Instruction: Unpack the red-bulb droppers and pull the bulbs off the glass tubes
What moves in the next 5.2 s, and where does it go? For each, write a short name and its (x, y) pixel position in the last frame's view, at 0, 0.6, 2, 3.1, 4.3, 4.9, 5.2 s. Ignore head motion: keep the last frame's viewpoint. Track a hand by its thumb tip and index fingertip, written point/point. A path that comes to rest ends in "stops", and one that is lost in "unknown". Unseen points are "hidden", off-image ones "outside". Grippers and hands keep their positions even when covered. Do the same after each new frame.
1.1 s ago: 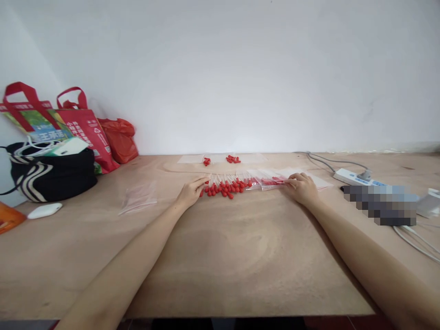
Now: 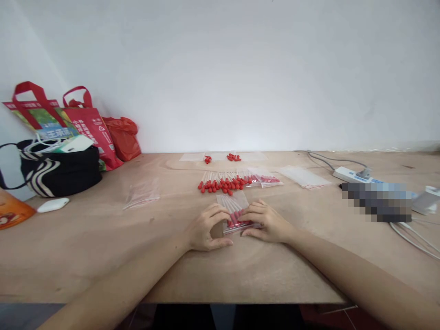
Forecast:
clear zip dropper bag: (235, 214) (233, 209) (233, 207) (231, 210) (228, 233) (231, 220) (233, 218)
bunch of red-bulb droppers: (236, 217) (236, 214) (234, 213) (232, 217) (232, 237) (236, 219) (236, 217)
left hand: (231, 241)/(233, 222) (233, 227)/(236, 230) (232, 224)/(230, 226) (231, 227)/(233, 227) (224, 247)/(232, 207) (226, 228)/(230, 213) (226, 227)/(231, 212)
right hand: (243, 234)/(240, 223) (244, 227)/(245, 227) (234, 225)/(234, 228) (233, 224)/(232, 226) (244, 236)/(243, 241) (248, 220)/(248, 219) (247, 213)/(250, 220)

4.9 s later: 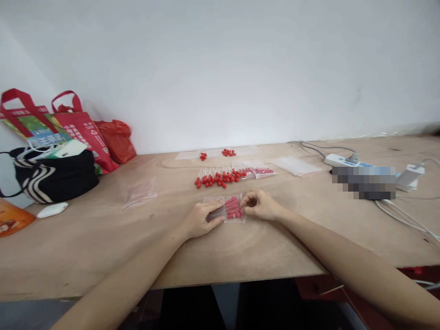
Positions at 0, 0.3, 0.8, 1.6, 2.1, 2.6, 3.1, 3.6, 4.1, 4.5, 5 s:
clear zip dropper bag: (225, 209) (227, 207) (225, 205) (228, 205) (226, 204) (226, 205) (226, 204) (220, 203) (217, 201) (216, 201) (221, 202)
bunch of red-bulb droppers: (230, 208) (230, 206) (229, 203) (231, 202) (231, 202) (236, 201) (241, 198) (260, 188) (255, 165) (239, 172) (239, 173)
left hand: (223, 218)/(226, 204) (223, 217)/(226, 203) (221, 213)/(226, 202) (223, 213)/(222, 198) (223, 213)/(223, 198) (223, 212)/(223, 198) (221, 212)/(220, 198) (214, 209)/(213, 196) (212, 207)/(213, 193) (212, 207)/(213, 196) (217, 210)/(219, 198)
right hand: (243, 210)/(243, 209) (242, 203)/(245, 209) (237, 197)/(242, 202) (241, 204)/(236, 200) (237, 215)/(239, 203) (240, 211)/(239, 205) (243, 211)/(240, 199) (267, 192)/(265, 183) (254, 168)/(256, 163) (238, 176)/(238, 169) (232, 203)/(232, 202)

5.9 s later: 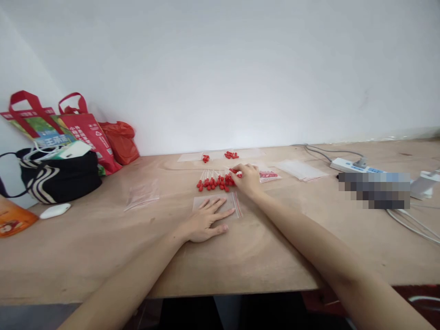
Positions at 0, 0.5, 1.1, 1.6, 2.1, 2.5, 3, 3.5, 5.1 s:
clear zip dropper bag: (219, 206) (224, 206) (214, 219) (154, 171) (151, 184) (150, 192) stops
clear zip dropper bag: (267, 174) (267, 174) (267, 174) (267, 174) (263, 173) (272, 185) (232, 219) (229, 212) (226, 217)
bunch of red-bulb droppers: hidden hidden hidden hidden (265, 174) (274, 189) (233, 220) (233, 212) (232, 215)
left hand: (228, 229)/(235, 211) (215, 205)/(219, 199) (211, 203)/(211, 194) (144, 177)/(141, 172) unknown
right hand: (234, 172)/(234, 172) (229, 183)/(232, 183) (227, 203)/(231, 204) (246, 185)/(244, 183) (269, 179)/(267, 176) (282, 195)/(281, 201) (247, 219)/(242, 221) (247, 216)/(245, 213) (240, 205)/(253, 214)

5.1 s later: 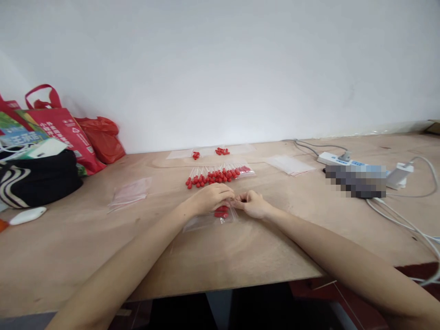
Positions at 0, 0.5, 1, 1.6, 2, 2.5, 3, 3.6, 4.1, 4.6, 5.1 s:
clear zip dropper bag: (212, 215) (214, 214) (212, 213) (211, 216) (220, 207) (217, 208) (215, 209) (216, 210) stops
red-bulb glass dropper: hidden hidden hidden hidden hidden hidden hidden (227, 207) (237, 204) (243, 196) (251, 194)
left hand: (233, 204)/(235, 204) (228, 201)/(229, 207) (225, 200)/(229, 203) (224, 203)/(227, 209) (216, 217)/(218, 196) (216, 215)/(219, 196) (215, 215)/(219, 197) (215, 215)/(219, 199) stops
right hand: (228, 203)/(241, 211) (236, 205)/(235, 206) (235, 203)/(232, 208) (234, 205)/(234, 210) (237, 208)/(231, 209) (227, 220)/(224, 205) (224, 221)/(229, 208) (228, 216)/(228, 210) (239, 211)/(234, 204) (246, 214)/(238, 198) (257, 195)/(256, 192)

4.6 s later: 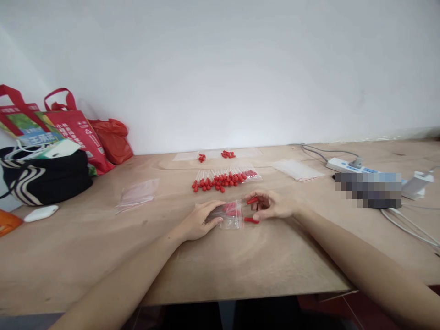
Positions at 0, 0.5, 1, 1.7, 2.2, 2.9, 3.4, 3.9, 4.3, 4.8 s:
clear zip dropper bag: (250, 174) (250, 174) (250, 174) (250, 174) (250, 174) (257, 174) (257, 175) (263, 173) stops
red-bulb glass dropper: (250, 201) (258, 199) (242, 166) hidden hidden hidden hidden hidden hidden hidden
right hand: (254, 220)/(245, 202) (265, 200)/(264, 197) (233, 166)/(235, 166) (245, 194)/(244, 194) (233, 207)/(233, 206) (267, 171)/(269, 179) (256, 175)/(261, 179) (245, 198)/(248, 202) (231, 224)/(233, 209) (233, 225)/(232, 210)

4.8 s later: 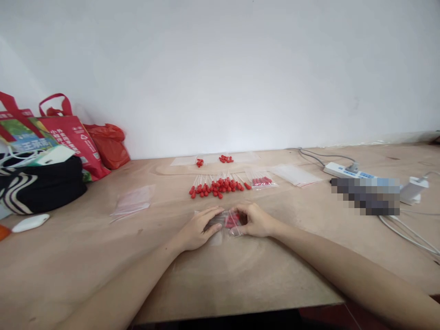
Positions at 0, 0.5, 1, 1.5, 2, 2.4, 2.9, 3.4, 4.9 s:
clear zip dropper bag: (224, 224) (227, 226) (227, 223) (224, 222) (217, 227) (227, 224) (293, 173) (295, 178) (295, 178)
clear zip dropper bag: (261, 181) (261, 181) (261, 181) (261, 181) (261, 181) (261, 181) (261, 181) (261, 181) (212, 220)
bunch of red-bulb droppers: (232, 220) (242, 214) (265, 192) (241, 183) stops
left hand: (220, 225)/(224, 211) (221, 226)/(224, 210) (220, 227)/(224, 210) (215, 220)/(219, 210) (211, 216)/(207, 216) (218, 212)/(212, 211) (212, 211)/(210, 206) (213, 214)/(212, 210) (228, 230)/(222, 225)
right hand: (232, 234)/(230, 218) (242, 224)/(238, 214) (266, 189)/(263, 186) (244, 182)/(236, 178) (256, 187)/(254, 186) (234, 215)/(234, 212) (302, 173)/(313, 168) (277, 177)/(277, 173) (233, 225)/(234, 225)

